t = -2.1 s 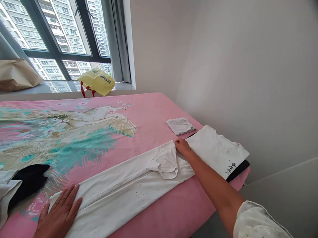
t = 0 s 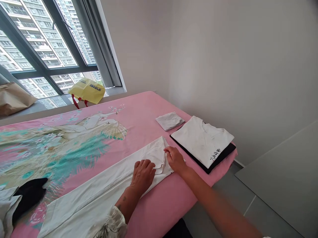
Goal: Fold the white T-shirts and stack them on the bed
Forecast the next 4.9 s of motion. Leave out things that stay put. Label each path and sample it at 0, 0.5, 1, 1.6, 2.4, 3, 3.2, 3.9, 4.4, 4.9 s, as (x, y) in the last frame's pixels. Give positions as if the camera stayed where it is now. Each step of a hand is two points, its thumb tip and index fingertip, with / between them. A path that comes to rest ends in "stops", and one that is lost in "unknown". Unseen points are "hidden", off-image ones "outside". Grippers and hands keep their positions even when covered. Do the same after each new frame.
white T-shirt with black calligraphy: (114, 188) (118, 185) (118, 181) (118, 182) (119, 181) (119, 182) (119, 181) (116, 184) stops
left hand: (152, 169)/(154, 168) (159, 170)/(164, 167) (161, 165)/(163, 166) (166, 167)/(163, 165) (155, 160)/(156, 162) (162, 166)/(163, 169) (160, 163)/(161, 164) (137, 163)/(142, 169) (140, 170)/(142, 162) (144, 176)/(149, 165)
right hand: (168, 153)/(164, 151) (166, 147)/(161, 142) (167, 146)/(161, 142) (167, 147)/(162, 142) (165, 147)/(162, 146) (169, 147)/(166, 147) (164, 147)/(165, 154) (160, 153)/(158, 152) (161, 153)/(159, 152) (162, 159)/(164, 162)

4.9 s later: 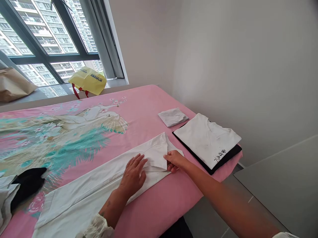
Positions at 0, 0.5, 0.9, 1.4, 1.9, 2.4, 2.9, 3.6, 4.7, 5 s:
left hand: (144, 173)/(150, 162) (164, 166)/(170, 163) (168, 169)/(173, 165) (140, 169)/(145, 164) (137, 171)/(146, 164) (144, 157)/(150, 151) (147, 158)/(142, 149) (134, 161)/(136, 156) (110, 179)/(107, 166) (110, 173)/(111, 164)
right hand: (164, 156)/(166, 159) (165, 142)/(167, 147) (163, 140)/(161, 139) (158, 153)/(158, 144) (157, 168)/(160, 144) (154, 150)/(151, 145) (162, 136)/(158, 133) (144, 147)/(143, 149) (156, 141)/(159, 136) (164, 135)/(164, 134)

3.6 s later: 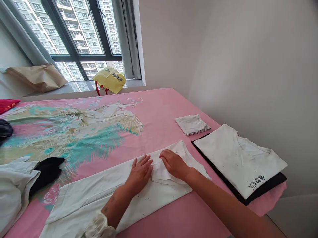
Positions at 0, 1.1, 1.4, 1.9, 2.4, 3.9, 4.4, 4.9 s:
white T-shirt with black calligraphy: (129, 190) (128, 189) (129, 186) (127, 186) (143, 191) (123, 210) (140, 197) (138, 201)
left hand: (150, 167)/(152, 160) (122, 181)/(120, 167) (123, 175)/(124, 165) (161, 167)/(156, 154) (116, 191)/(115, 175) unknown
right hand: (163, 153)/(160, 155) (174, 148)/(177, 143) (182, 142)/(181, 140) (182, 141)/(182, 140) (163, 169)/(165, 159) (56, 217)/(60, 202) (105, 204)/(108, 182) (108, 198)/(109, 185)

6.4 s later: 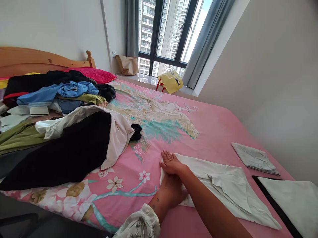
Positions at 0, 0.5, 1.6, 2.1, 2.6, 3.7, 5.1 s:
white T-shirt with black calligraphy: (211, 186) (214, 188) (250, 184) (251, 183) (253, 183) (252, 185) (241, 186)
left hand: (190, 188)/(185, 164) (176, 210)/(180, 202) (260, 189)/(251, 175) unknown
right hand: (160, 161)/(162, 152) (168, 156)/(169, 148) unknown

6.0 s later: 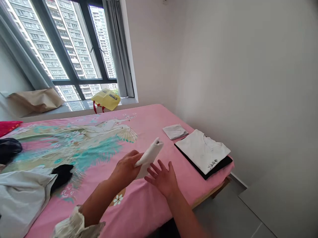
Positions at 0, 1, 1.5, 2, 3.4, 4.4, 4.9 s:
white T-shirt with black calligraphy: (149, 157) (132, 214) stops
left hand: (139, 166)/(146, 161) outside (108, 187)/(110, 188) (114, 181)/(113, 185) (108, 202)/(105, 213) stops
right hand: (169, 164)/(157, 159) (149, 183)/(150, 180) (148, 173)/(149, 173) (148, 170)/(149, 171) (152, 183)/(155, 189) (153, 185)/(155, 192) (152, 187)/(155, 193)

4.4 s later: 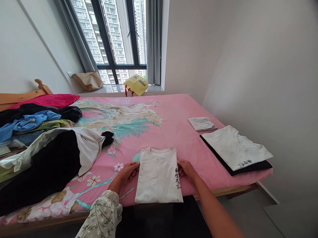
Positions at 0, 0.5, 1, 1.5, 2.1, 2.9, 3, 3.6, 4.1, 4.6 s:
left hand: (140, 163)/(138, 169) (141, 162)/(137, 170) (143, 162)/(138, 168) (141, 159)/(137, 167) (141, 159)/(137, 166) (140, 166)/(135, 174) (141, 168)/(135, 174) (140, 171)/(134, 177) (139, 174)/(133, 182) (139, 178)/(133, 185)
right hand: (177, 161)/(178, 167) (177, 162)/(179, 168) (175, 161)/(179, 167) (179, 158)/(181, 165) (178, 158)/(181, 164) (178, 165)/(181, 173) (177, 167)/(181, 173) (177, 168)/(181, 174) (177, 171)/(182, 178) (178, 175)/(183, 181)

